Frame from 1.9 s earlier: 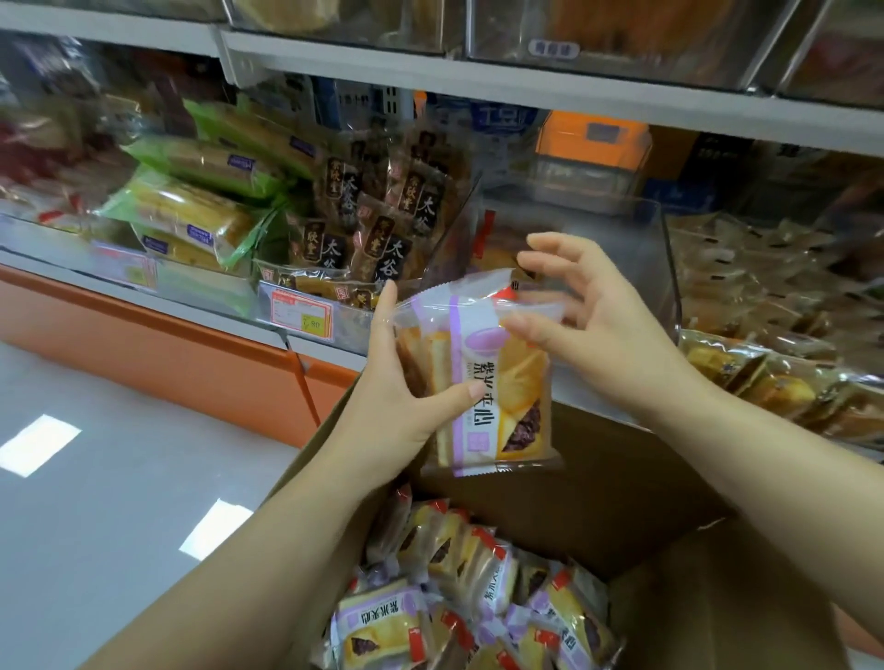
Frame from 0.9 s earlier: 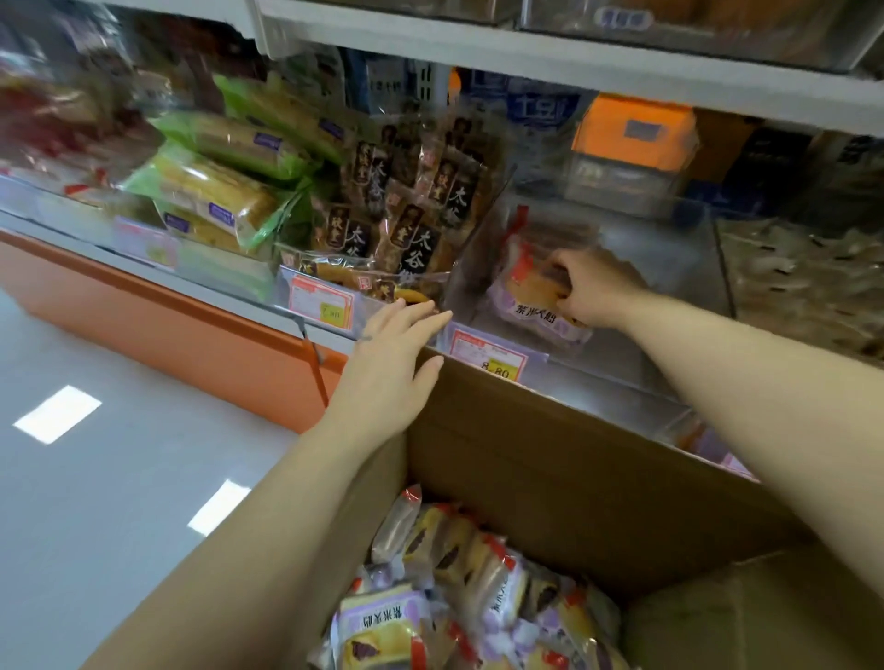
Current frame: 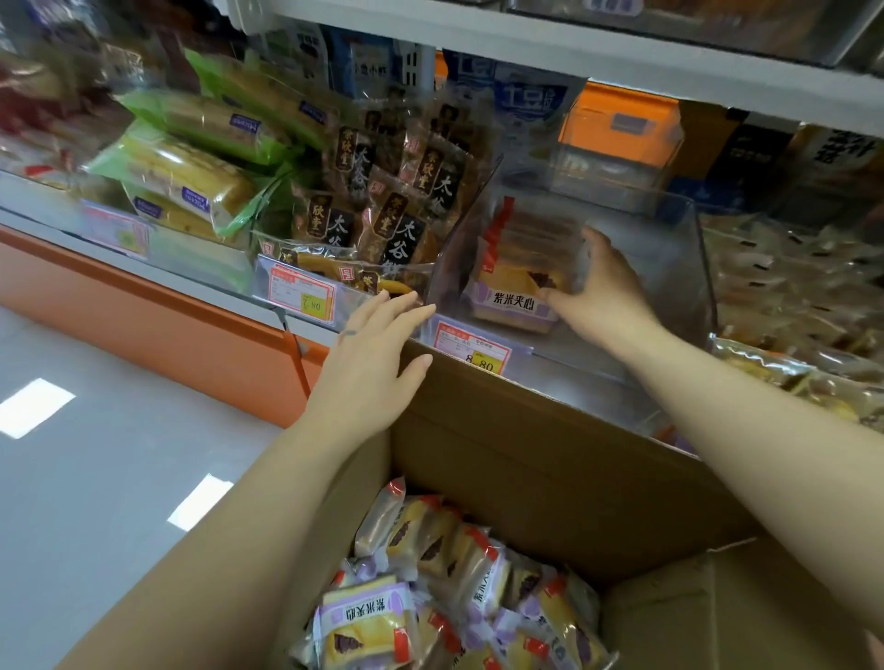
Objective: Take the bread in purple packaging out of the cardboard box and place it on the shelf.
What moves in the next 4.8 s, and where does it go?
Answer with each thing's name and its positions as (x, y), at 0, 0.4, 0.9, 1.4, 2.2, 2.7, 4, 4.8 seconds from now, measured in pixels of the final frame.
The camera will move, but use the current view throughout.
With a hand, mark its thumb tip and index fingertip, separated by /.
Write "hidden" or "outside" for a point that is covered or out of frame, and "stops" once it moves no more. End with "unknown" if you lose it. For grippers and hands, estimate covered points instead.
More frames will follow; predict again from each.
pair of purple-label bread packs: (366, 624) (366, 624) (366, 624) (368, 626) (378, 617) (452, 511) (550, 240) (495, 293)
left hand: (428, 348)/(433, 294) (374, 396)/(394, 356) (348, 407)/(373, 384) (345, 404)/(370, 388) (354, 447)/(376, 430) (469, 463)/(446, 330) (448, 335)/(448, 269) (431, 375)/(445, 317)
right hand: (535, 287)/(581, 220) (446, 435)/(439, 428) (430, 576)/(439, 576) (410, 625)/(421, 615) (429, 583)/(424, 566) (505, 458)/(500, 422) (554, 287)/(584, 164) (474, 315)/(491, 257)

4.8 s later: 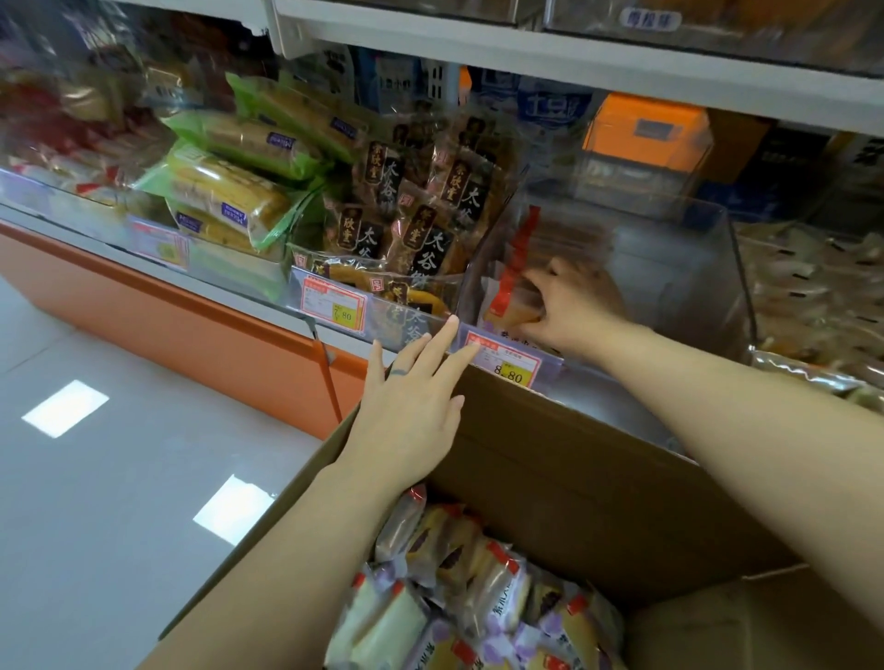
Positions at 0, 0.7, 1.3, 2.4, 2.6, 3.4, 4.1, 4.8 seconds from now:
pair of purple-label bread packs: (522, 304) (535, 320) (535, 320) (535, 320) (535, 320) hidden hidden hidden
purple-label bread pack: hidden hidden (476, 588) (494, 558) (529, 480) (541, 332) (505, 312) hidden
purple-label bread pack: hidden hidden hidden (509, 477) (553, 387) (614, 285) (576, 333) (541, 334)
left hand: (459, 386)/(473, 328) (418, 392)/(434, 365) (403, 382)/(421, 367) (484, 483)/(496, 429) (512, 465)/(513, 380) (504, 317)/(525, 286) (515, 309)/(523, 276) (505, 356)/(503, 324)
right hand: (501, 325)/(517, 267) (476, 454)/(469, 442) (465, 574)/(477, 576) (535, 531)/(548, 530) (591, 450)/(609, 456) (657, 304)/(635, 298) (600, 335)/(568, 300) (566, 356)/(562, 314)

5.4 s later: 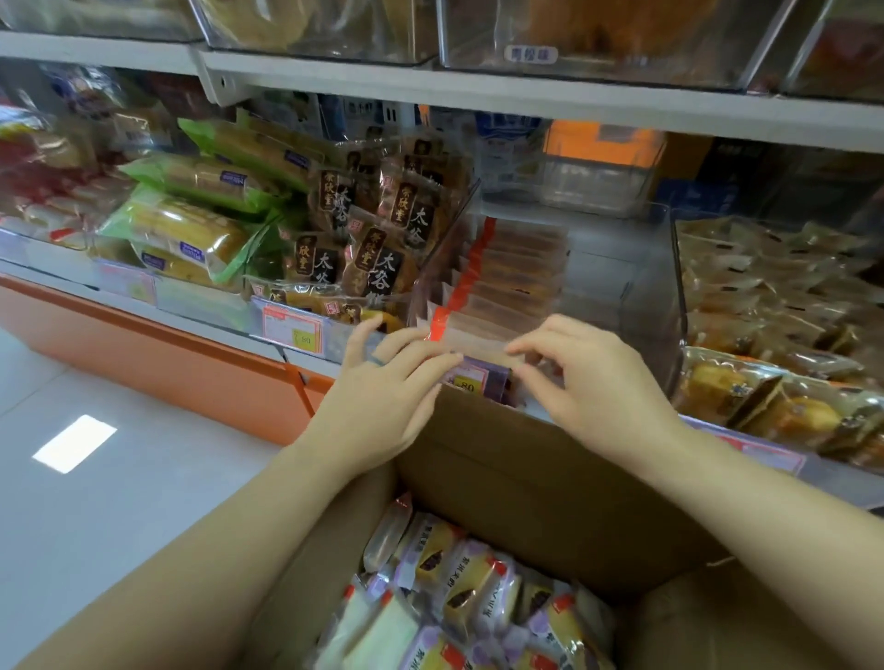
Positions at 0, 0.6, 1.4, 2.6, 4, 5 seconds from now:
purple-label bread pack: hidden (496, 589) (498, 596) (397, 542) (530, 500) (617, 263)
purple-label bread pack: hidden hidden hidden (528, 645) hidden (641, 243)
left hand: (435, 383)/(449, 354) (385, 470)/(391, 467) (410, 507)/(423, 487) (401, 532)/(403, 499) (534, 480)/(507, 308) (574, 284)/(568, 214)
right hand: (514, 364)/(500, 347) (509, 581)/(519, 575) (484, 572)/(480, 578) (534, 619)/(538, 618) (501, 375)/(504, 375) (643, 285)/(654, 231)

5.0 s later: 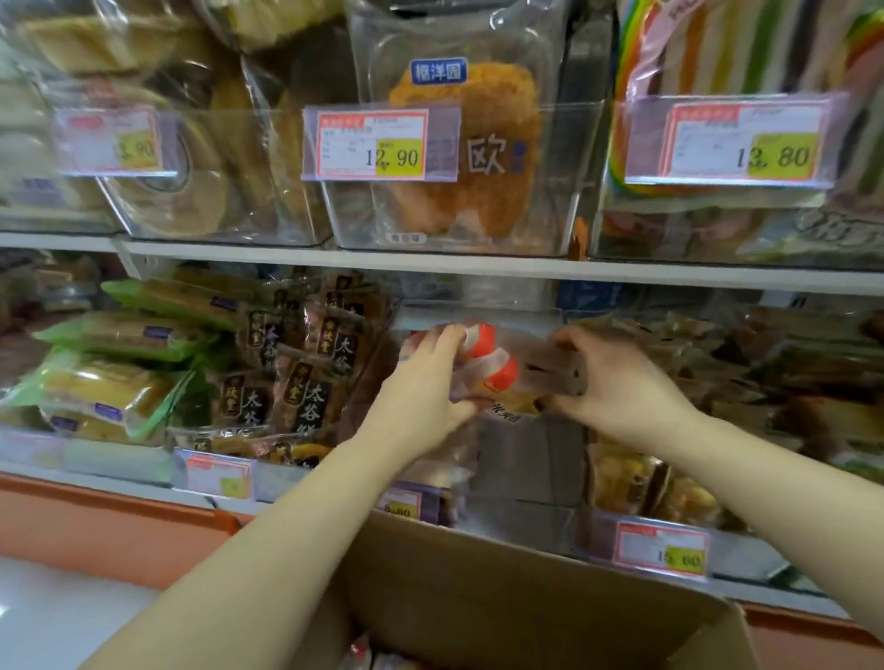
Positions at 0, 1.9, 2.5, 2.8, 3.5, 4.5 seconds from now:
purple-label bread pack: (508, 384) (521, 417) stops
purple-label bread pack: (532, 356) (523, 338) (527, 345) (524, 363) (532, 361) (534, 360)
left hand: (484, 398)/(469, 337) (496, 355)/(473, 313) (500, 354)/(500, 317) (495, 350)/(498, 324) (507, 360)/(521, 340) (505, 373)/(539, 345)
right hand: (541, 392)/(541, 345) (547, 359)/(540, 333) stops

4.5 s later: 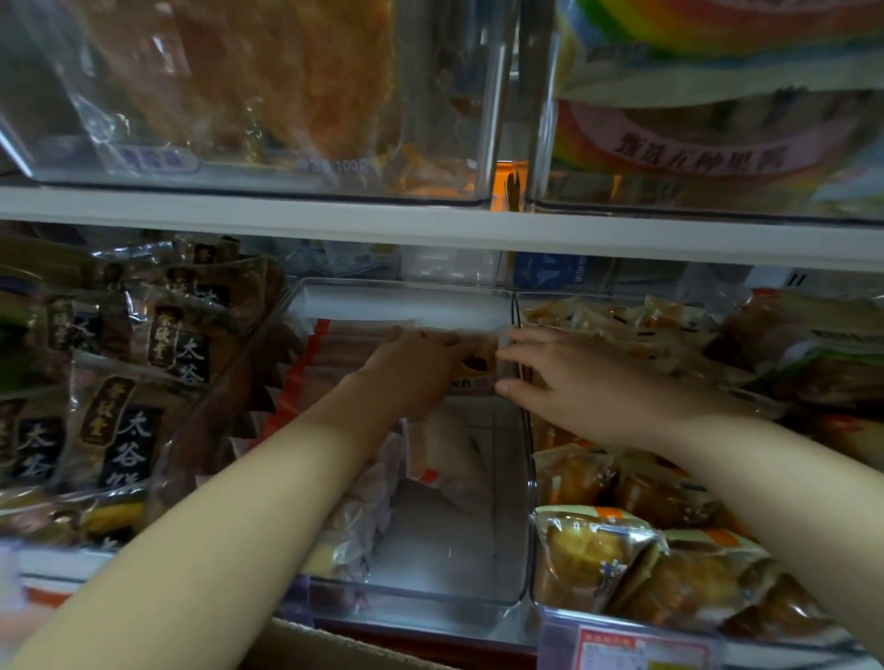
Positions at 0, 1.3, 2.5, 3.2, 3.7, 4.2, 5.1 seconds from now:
purple-label bread pack: (449, 453) (452, 362) (455, 426) (457, 385) (457, 374) (455, 368) (447, 377)
purple-label bread pack: (472, 363) hidden (467, 361) (470, 341) (459, 343) (461, 343) (435, 352)
left hand: (439, 377)/(484, 339) (422, 341)/(432, 338) (454, 420)/(474, 364) (442, 338)/(440, 309) (479, 422)/(439, 366) (468, 435)/(464, 387) (415, 464)/(447, 404)
right hand: (488, 377)/(479, 337) (510, 350)/(500, 375) (496, 359)/(490, 359) (493, 358)/(492, 357) (495, 360)/(491, 355) (495, 360)/(493, 363) (455, 397)/(448, 379)

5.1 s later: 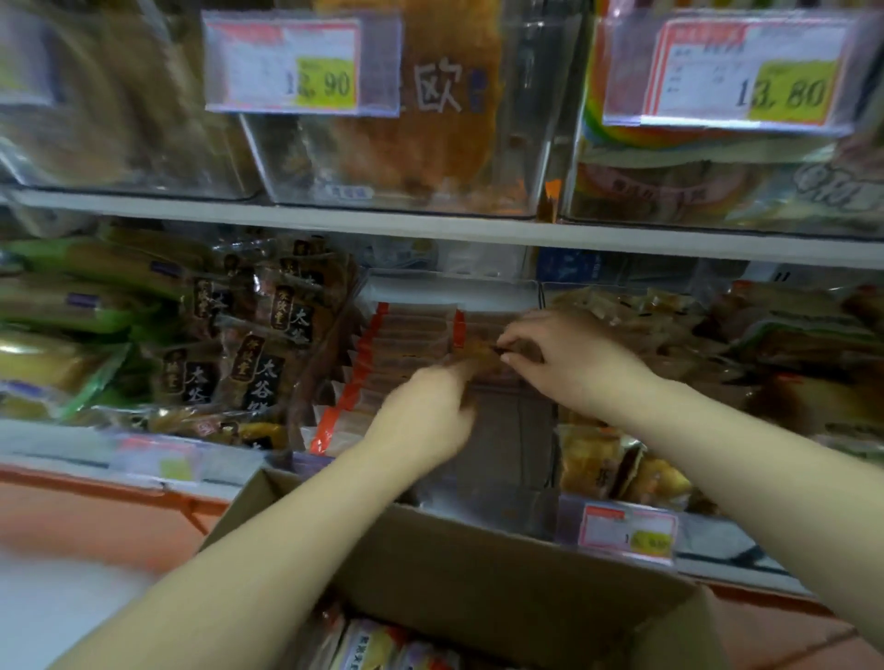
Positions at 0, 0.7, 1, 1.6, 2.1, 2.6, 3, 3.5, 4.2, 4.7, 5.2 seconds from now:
purple-label bread pack: hidden outside outside outside outside outside (299, 608) (295, 586) (362, 531) (434, 431) (331, 354)
purple-label bread pack: hidden outside outside outside (366, 640) (369, 610) (466, 503) (407, 471) (386, 607) (486, 490) (481, 326)
left hand: (468, 399)/(490, 360) (278, 608)/(305, 582) (293, 601)/(317, 582) (296, 617)/(320, 594) (301, 668)/(325, 591) (340, 659)/(332, 597) (309, 560)/(278, 508) (293, 514)/(281, 440) (331, 514)/(327, 473) (419, 409)/(393, 351) (324, 350)/(293, 306)
right hand: (498, 351)/(491, 341) outside outside outside outside (361, 668)/(369, 622) (497, 492)/(550, 350) (466, 436)/(498, 420) (392, 536)/(435, 407) (454, 427)/(431, 367) (506, 327)/(488, 297)

